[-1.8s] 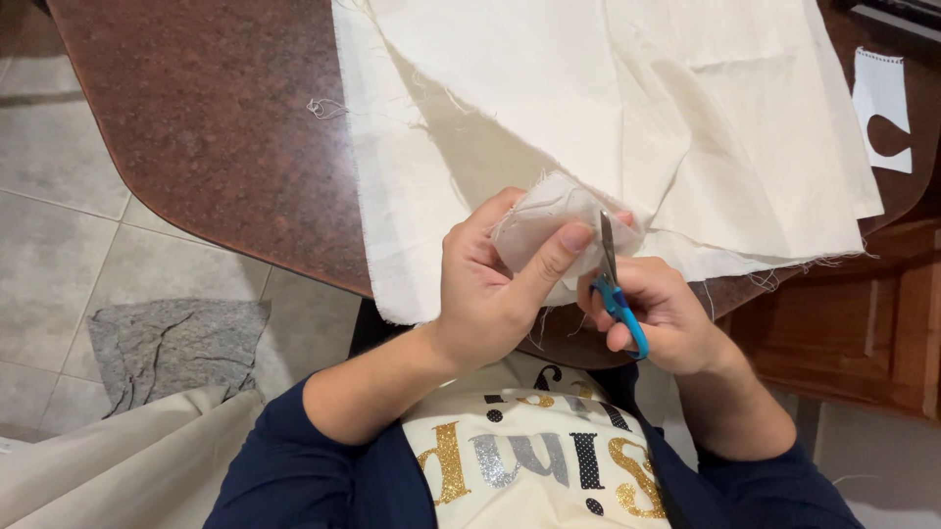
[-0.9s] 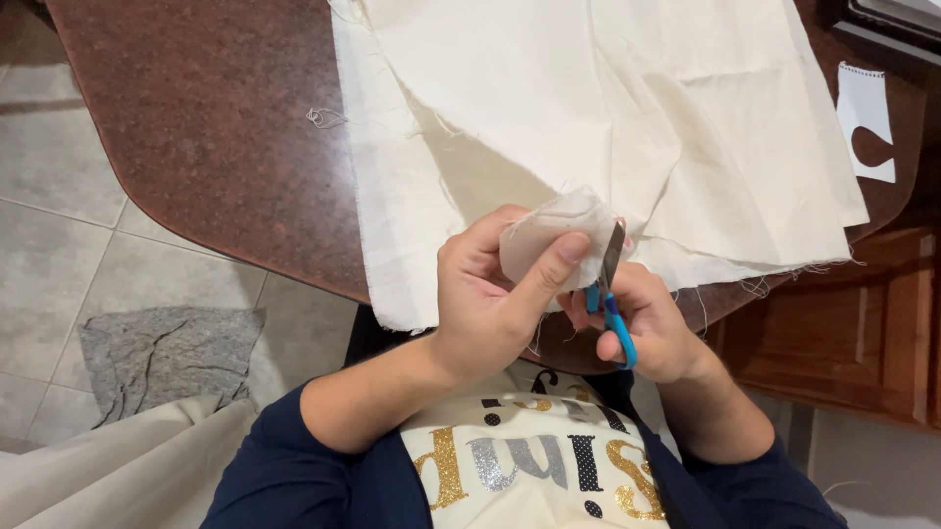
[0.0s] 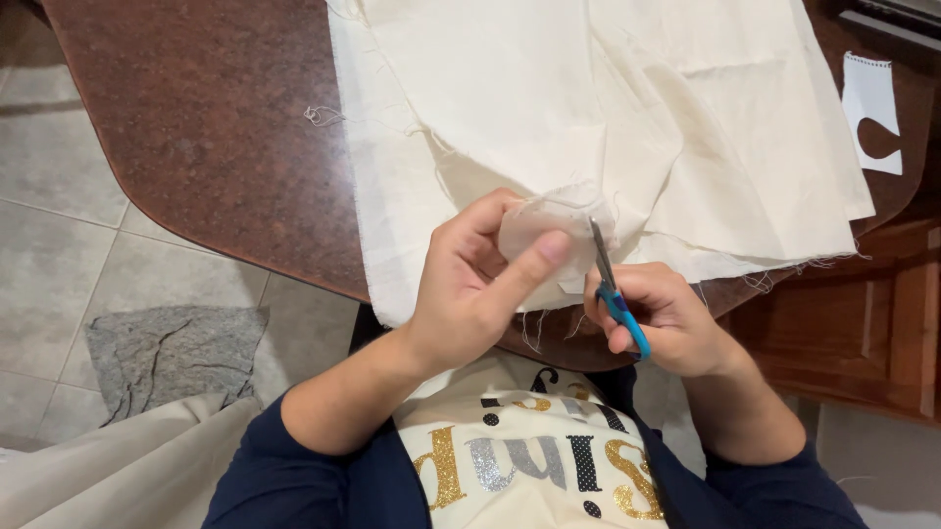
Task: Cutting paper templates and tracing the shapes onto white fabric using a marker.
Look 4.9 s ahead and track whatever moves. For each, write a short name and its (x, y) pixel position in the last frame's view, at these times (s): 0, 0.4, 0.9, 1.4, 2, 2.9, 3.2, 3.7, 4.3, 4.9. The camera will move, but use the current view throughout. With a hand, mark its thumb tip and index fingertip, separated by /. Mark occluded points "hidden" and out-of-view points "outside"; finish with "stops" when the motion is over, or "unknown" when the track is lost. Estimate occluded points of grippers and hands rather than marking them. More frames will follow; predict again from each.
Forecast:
blue-handled scissors: (612, 291) (604, 292) (601, 291) (602, 292) (606, 292) (605, 288) (609, 288) (608, 282) (670, 106) (570, 136)
small round fabric cutout: (545, 240) (547, 244) (547, 249) (546, 253) (549, 258) (551, 258) (555, 259) (557, 258) (566, 143) (519, 44)
left hand: (561, 243)/(554, 241) (554, 242)/(545, 246) (556, 244)/(547, 253) (554, 242)/(561, 251) (560, 249)/(559, 260) (559, 243)/(546, 265) (567, 246)/(550, 268) (568, 243)/(553, 263) (598, 146)/(588, 152) (565, 35)/(564, 27)
right hand: (616, 343)/(618, 334) (610, 347)/(599, 333) (612, 345)/(602, 332) (610, 347)/(611, 333) (623, 346)/(599, 330) (613, 340)/(611, 331) (616, 339)/(615, 329) (608, 327)/(612, 322) (606, 157)/(608, 147) (557, 166)/(541, 173)

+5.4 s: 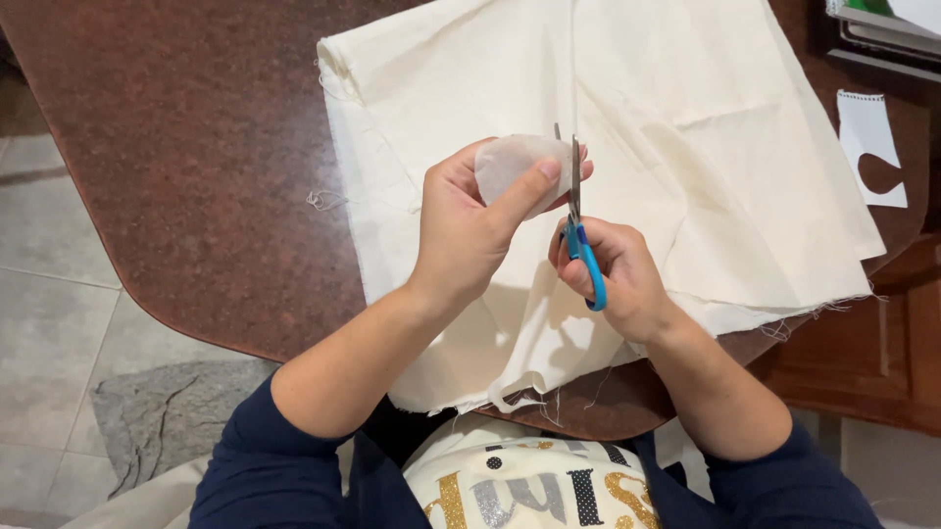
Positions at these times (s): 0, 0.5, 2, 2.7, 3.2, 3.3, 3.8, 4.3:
left hand: (566, 163)/(565, 155) (552, 164)/(557, 161) (563, 175)/(568, 169) (558, 168)/(559, 160) (556, 165)/(557, 174) (556, 166)/(557, 174) (552, 164)/(552, 174) (564, 174)/(560, 179)
right hand: (560, 259)/(563, 274) (563, 262)/(572, 276) (568, 262)/(575, 277) (566, 263)/(579, 280) (563, 265)/(574, 283) (563, 264)/(577, 282) stops

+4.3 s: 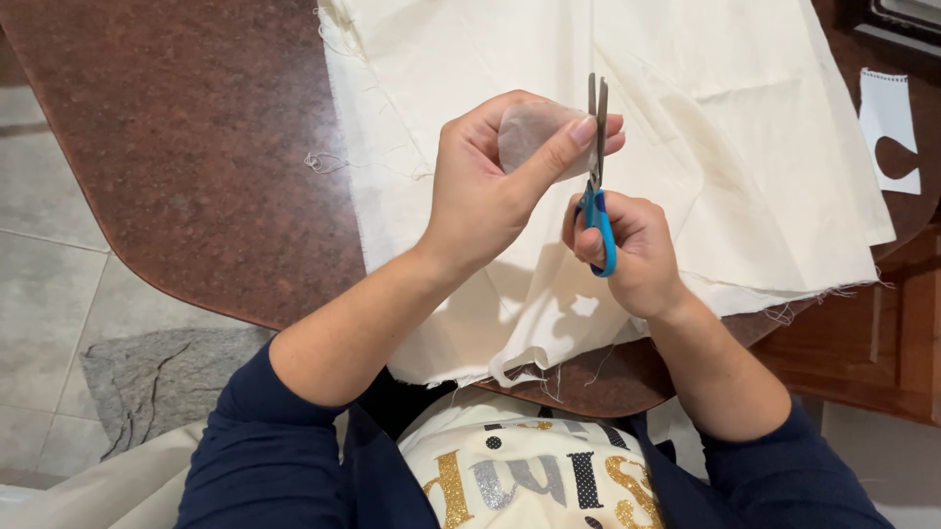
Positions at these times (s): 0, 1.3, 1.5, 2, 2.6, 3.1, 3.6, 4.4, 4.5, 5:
blue-handled scissors: (595, 184) (732, 214) (803, 208) (771, 276) (730, 276) stops
small round fabric cutout: (543, 138) (262, 190) (253, 194) stops
large cream fabric sheet: (609, 154) (609, 154) (609, 154) (630, 199) (621, 200) (618, 200) (630, 205) (626, 205) (628, 210) (635, 210)
white and black pen: hidden hidden hidden (649, 318) (650, 309) (632, 311) (696, 324) (718, 342) (651, 350) (736, 345)
small lined paper template: hidden hidden hidden hidden hidden (594, 314) (594, 314) (594, 314) (592, 313) (648, 307)
left hand: (589, 130)/(583, 137) (265, 190)/(271, 178) (209, 180)/(147, 129) (528, 378)/(526, 318) (525, 270)/(490, 264) (398, 154)/(392, 176) (536, 324)/(540, 306) (509, 265)/(533, 260) (511, 256)/(533, 249) (516, 260)/(547, 257)
right hand: (583, 232)/(593, 252) (758, 227)/(645, 280) (819, 215)/(769, 249) (724, 284)/(752, 302) (646, 316)/(653, 298) (636, 319)/(647, 323) (665, 297)/(658, 290) (680, 285)/(679, 290) (618, 309)/(627, 307) (682, 318)/(708, 309)

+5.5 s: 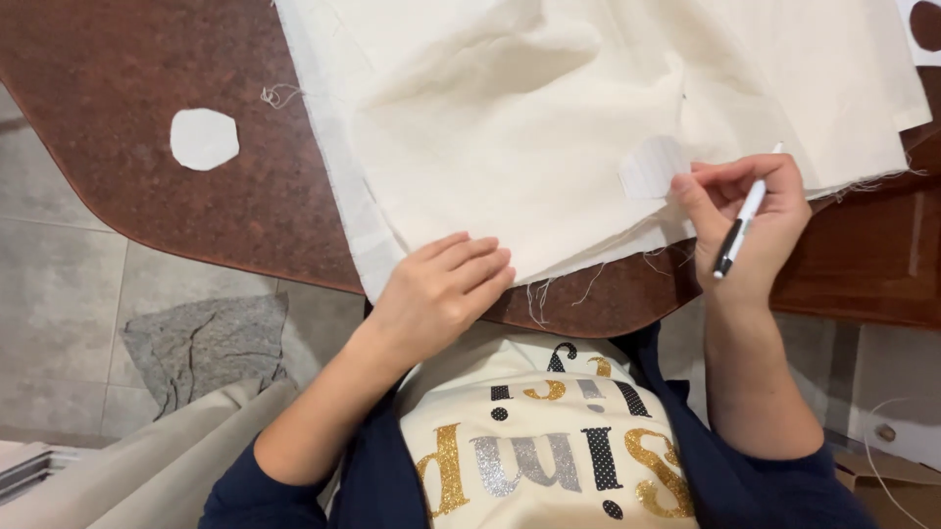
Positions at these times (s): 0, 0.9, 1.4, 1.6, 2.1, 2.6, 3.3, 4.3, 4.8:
large cream fabric sheet: (588, 118) (546, 135) stops
white and black pen: (747, 215) (564, 191) (568, 256) (570, 254) (641, 205) (567, 295) (594, 204) (600, 222) (600, 221)
small lined paper template: (654, 169) (505, 239) (500, 246) (500, 240) (502, 237) (498, 242) stops
left hand: (507, 286)/(509, 275) (481, 308)/(458, 259) (512, 332)/(492, 270) (550, 332)/(524, 267) (545, 339)/(511, 254) (471, 300)/(477, 261) (503, 299)/(498, 270) (516, 313)/(507, 263) (519, 318)/(513, 261)
right hand: (680, 173)/(726, 172) (509, 222)/(526, 194) (519, 253)/(531, 245) (524, 255)/(519, 238) (563, 209)/(538, 200) (533, 266)/(507, 256) (541, 241)/(549, 239) (544, 250)/(547, 247) (542, 249)/(548, 245)

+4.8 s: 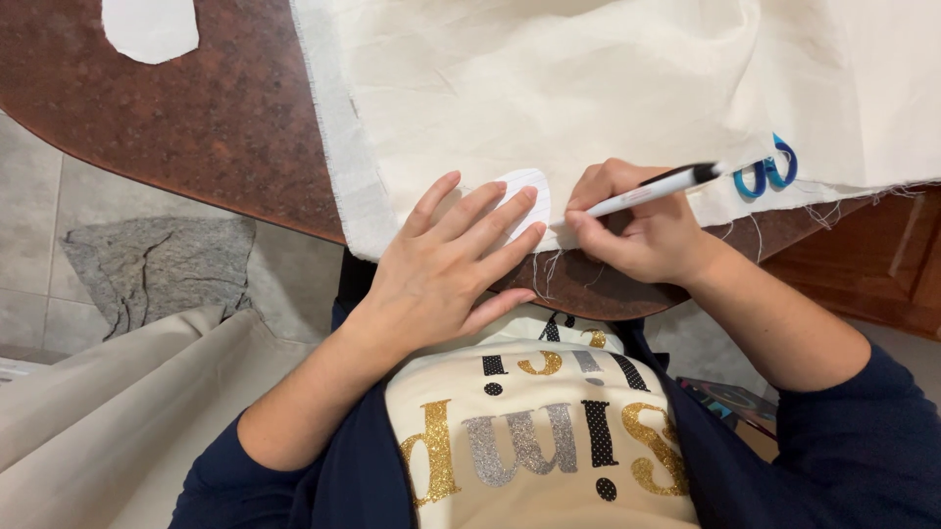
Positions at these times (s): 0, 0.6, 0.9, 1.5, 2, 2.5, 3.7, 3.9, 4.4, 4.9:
white and black pen: (643, 193) (656, 178) (646, 171) (645, 165) (601, 142) (606, 142) (640, 159) (646, 156) (555, 126) (566, 123)
left hand: (536, 294)/(537, 228) (538, 292)/(537, 229) (538, 291)/(536, 228) (537, 293)/(537, 229) (529, 284)/(540, 231) (519, 272)/(539, 233) (514, 269)/(538, 236) (525, 284)/(537, 235) (553, 265)/(539, 246) (548, 259)/(539, 244)
right hand: (571, 216)/(578, 213) (577, 199)/(588, 194) (570, 192)/(582, 190) (575, 176)/(586, 176) (540, 158)/(535, 157) (546, 156)/(541, 160) (576, 161)/(573, 168) (582, 154)/(576, 161) (500, 168)/(497, 172) (513, 157)/(506, 158)

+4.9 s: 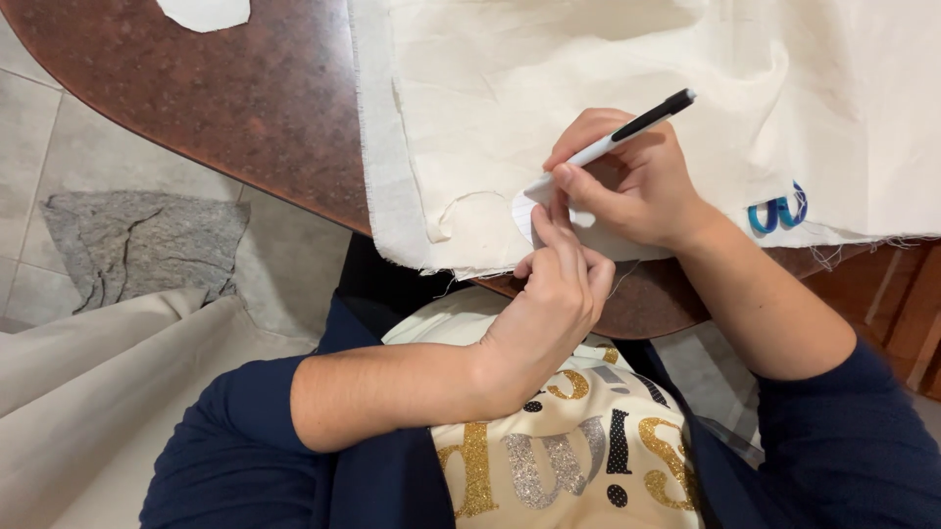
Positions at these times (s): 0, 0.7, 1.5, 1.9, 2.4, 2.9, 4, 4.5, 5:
white and black pen: (610, 141) (577, 153) (705, 90) (548, 143) (547, 151) (552, 141) (630, 253) (629, 252) (672, 247)
left hand: (572, 272)/(564, 256) (574, 283)/(564, 270) (585, 341)/(555, 245) (594, 272)/(574, 267) (589, 275)/(574, 268) (586, 272)/(572, 272) (528, 212)/(497, 254) (534, 226)/(483, 259) (514, 239)/(524, 262)
right hand: (554, 168)/(545, 168) (528, 178)/(519, 176) (618, 122)/(613, 129) (507, 194)/(510, 198) (504, 196)/(508, 202) (508, 182)/(512, 190) (554, 243)/(554, 241) (558, 243)/(556, 245) (596, 244)/(599, 242)

